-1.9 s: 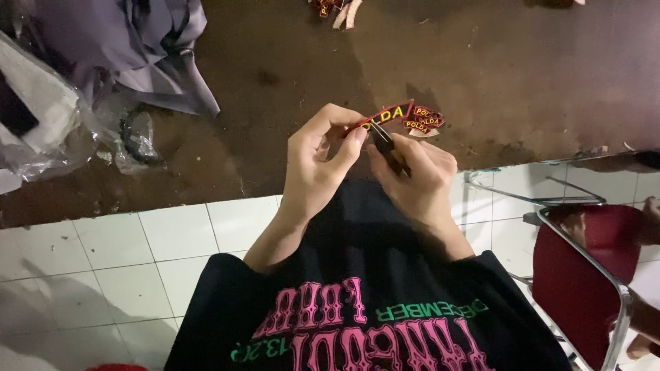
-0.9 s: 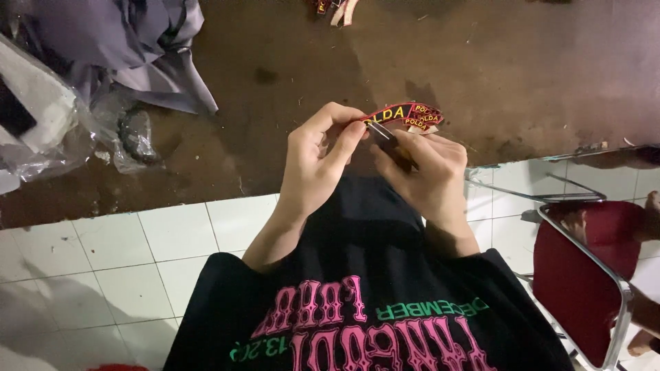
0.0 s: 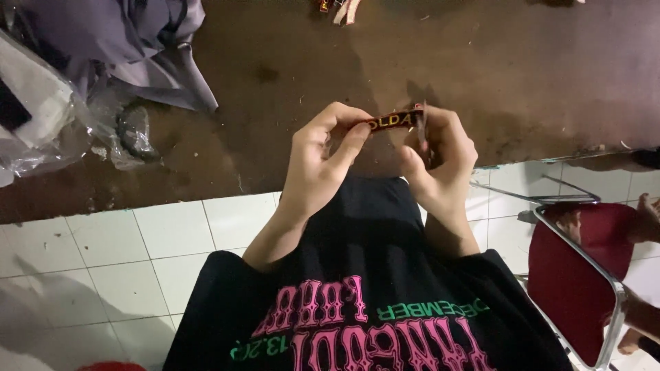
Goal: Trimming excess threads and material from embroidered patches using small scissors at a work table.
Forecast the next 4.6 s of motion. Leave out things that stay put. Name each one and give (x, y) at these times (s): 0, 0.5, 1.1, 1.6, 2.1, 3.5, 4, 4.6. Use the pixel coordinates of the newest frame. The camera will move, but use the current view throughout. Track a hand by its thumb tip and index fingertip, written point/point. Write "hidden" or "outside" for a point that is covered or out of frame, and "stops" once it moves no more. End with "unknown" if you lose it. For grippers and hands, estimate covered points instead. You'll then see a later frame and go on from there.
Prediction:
small thread snips: (421, 132) (472, 105) (451, 96) (365, 3) (384, 32) (420, 129) (403, 145) (413, 133)
curved embroidered POLDA patch: (388, 122) (436, 106) (426, 118) stops
curved embroidered POLDA patch: hidden hidden hidden hidden (377, 31) (371, 122) (393, 112) (413, 111)
left hand: (364, 126)/(375, 121) (353, 119)/(358, 118) (302, 112)/(307, 109) (294, 112)/(302, 110) (307, 107)/(312, 102) (357, 119)/(365, 119) (367, 116)/(379, 111) (381, 127)/(390, 129)
right hand: (401, 144)/(412, 121) (450, 109)/(456, 118) (446, 101)/(450, 105) (367, 15)/outside (380, 35)/(373, 26) (394, 130)/(389, 124) (386, 151)/(409, 136) (397, 142)/(417, 131)

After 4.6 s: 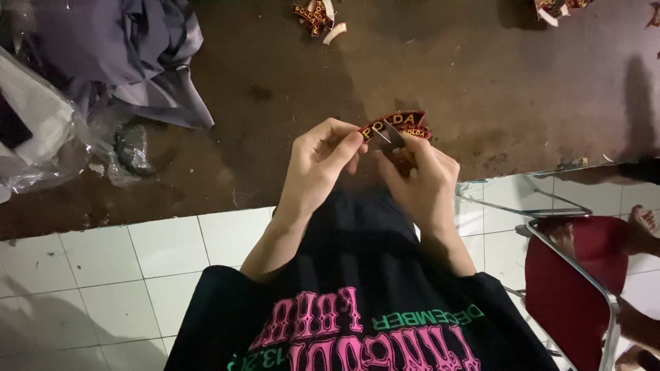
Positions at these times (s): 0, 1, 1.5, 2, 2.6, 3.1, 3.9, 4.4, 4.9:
small thread snips: (394, 144) (395, 153) (391, 149) (386, 150) (379, 149) (377, 146) (404, 147) (403, 158) (383, 155)
curved embroidered POLDA patch: (390, 123) (389, 125) (384, 118) (381, 118) (374, 116) (377, 122) (367, 129) (363, 138) (365, 132)
left hand: (361, 137)/(370, 140) (359, 138)/(366, 141) (358, 138)/(364, 132) (356, 139)/(359, 130) (351, 136)/(355, 129) (349, 139)/(357, 133) (341, 142)/(345, 133) (348, 140)/(354, 141) (350, 141)/(356, 136)
right hand: (379, 153)/(397, 142) (383, 165)/(394, 151) (379, 153)/(390, 141) (379, 151)/(391, 140) (368, 155)/(375, 141) (366, 159)/(377, 139) (385, 153)/(396, 135) (383, 161)/(401, 144) (367, 161)/(387, 150)

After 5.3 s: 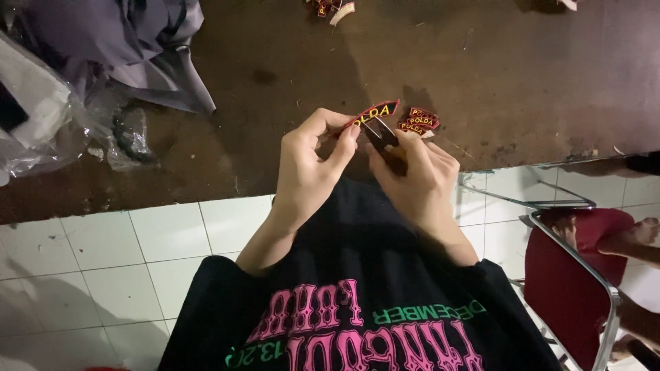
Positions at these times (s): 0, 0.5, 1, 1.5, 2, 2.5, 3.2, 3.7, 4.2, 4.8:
small thread snips: (386, 140) (377, 134) (375, 136) (377, 139) (382, 140) (380, 138) (425, 126) (404, 137) (391, 138) (401, 127)
curved embroidered POLDA patch: (369, 114) (363, 113) (360, 111) (364, 118) (367, 119) (370, 116) (367, 134) (371, 115) stops
left hand: (357, 130)/(359, 124) (348, 123)/(353, 121) (350, 122)/(354, 120) (346, 128)/(358, 123) (344, 127)/(356, 123) (357, 131)/(362, 126) (352, 112)/(365, 138) (356, 125)/(368, 120) (355, 121)/(368, 116) (351, 121)/(366, 115)
right hand: (372, 148)/(392, 134) (365, 138)/(378, 124) (367, 139)/(371, 125) (363, 151)/(376, 128) (370, 150)/(379, 130) (370, 147)/(379, 130) (398, 131)/(396, 130) (386, 146)/(405, 127) (380, 146)/(396, 123) (390, 142)/(401, 116)

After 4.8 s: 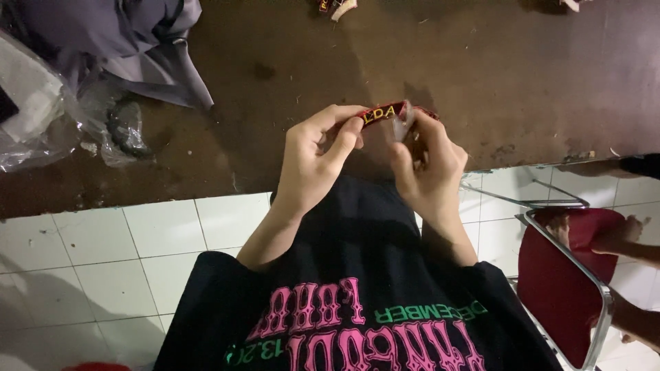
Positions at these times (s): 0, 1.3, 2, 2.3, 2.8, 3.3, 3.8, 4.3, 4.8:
small thread snips: (405, 128) (396, 133) (399, 136) (398, 135) (415, 120) (429, 125) (432, 133) (414, 148) (399, 143)
curved embroidered POLDA patch: (372, 114) (382, 118) (382, 119) (381, 119) (373, 117) (376, 134) (377, 133) (371, 119) (370, 120)
left hand: (356, 122)/(371, 115) (372, 127)/(380, 122) (379, 128)/(380, 122) (376, 129)/(381, 126) (366, 123)/(374, 122) (363, 118)/(363, 88) (378, 138)/(384, 120) (364, 126)/(368, 122) (365, 128)/(365, 125)
right hand: (395, 143)/(406, 117) (383, 144)/(404, 129) (382, 142)/(402, 127) (384, 142)/(405, 129) (408, 133)/(414, 120) (397, 137)/(399, 143) (393, 133)/(395, 138) (400, 151)/(413, 134) (381, 152)/(403, 138)

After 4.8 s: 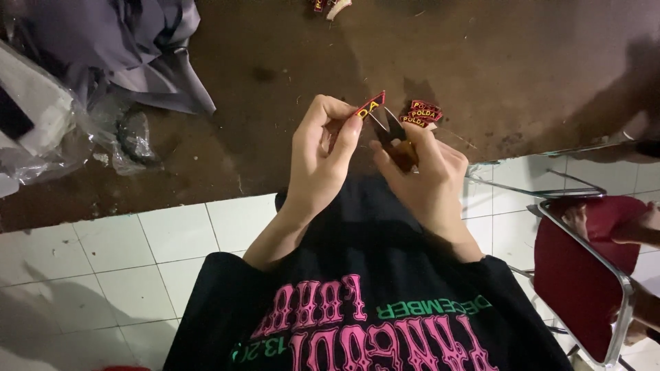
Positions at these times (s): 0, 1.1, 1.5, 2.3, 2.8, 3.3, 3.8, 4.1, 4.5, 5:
small thread snips: (394, 134) (386, 115) (389, 115) (395, 130) (398, 129) (392, 134) stops
left hand: (357, 120)/(358, 118) (360, 119)/(370, 109) (361, 118)/(373, 105) (358, 121)/(365, 107) (358, 121)/(365, 111) (361, 126)/(368, 115) stops
right hand: (377, 144)/(398, 129) (375, 129)/(391, 103) (378, 126)/(390, 103) (380, 141)/(398, 120) (382, 138)/(396, 122) (381, 135)/(392, 125) (374, 141)/(389, 125) (376, 142)/(386, 128) (377, 141)/(393, 125) (377, 139)/(393, 125)

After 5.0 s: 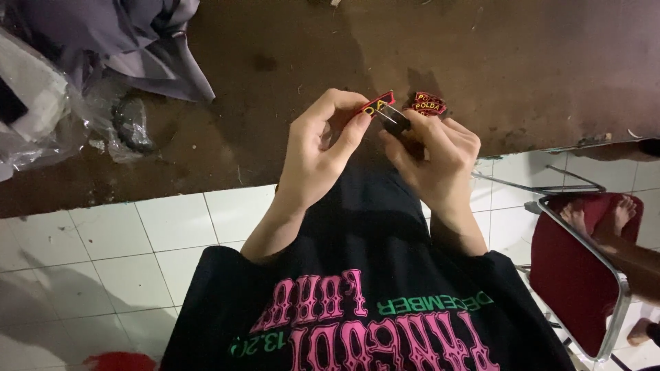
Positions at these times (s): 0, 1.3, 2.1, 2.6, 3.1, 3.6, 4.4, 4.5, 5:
small thread snips: (398, 124) (421, 107) (455, 107) (450, 113) (428, 157) (403, 138) (393, 132) (393, 132) (402, 128)
curved embroidered POLDA patch: (370, 108) (376, 109) (380, 110) (378, 115) (383, 122) (391, 108) (397, 110) (394, 110) (399, 105)
left hand: (367, 120)/(374, 108) (371, 119)/(375, 114) (385, 130)/(378, 106) (291, 98)/(337, 90) (367, 127)/(372, 119) (373, 129)/(376, 125) (368, 126)/(376, 119) (368, 128)/(375, 122) (370, 121)/(375, 114)
right hand: (383, 131)/(400, 117) (381, 111)/(392, 106) (407, 107)/(408, 103) (404, 119)/(404, 118) (400, 134)/(403, 134) (381, 125)/(391, 122) (380, 142)/(399, 130) (380, 142)/(399, 130) (389, 135)/(407, 126)

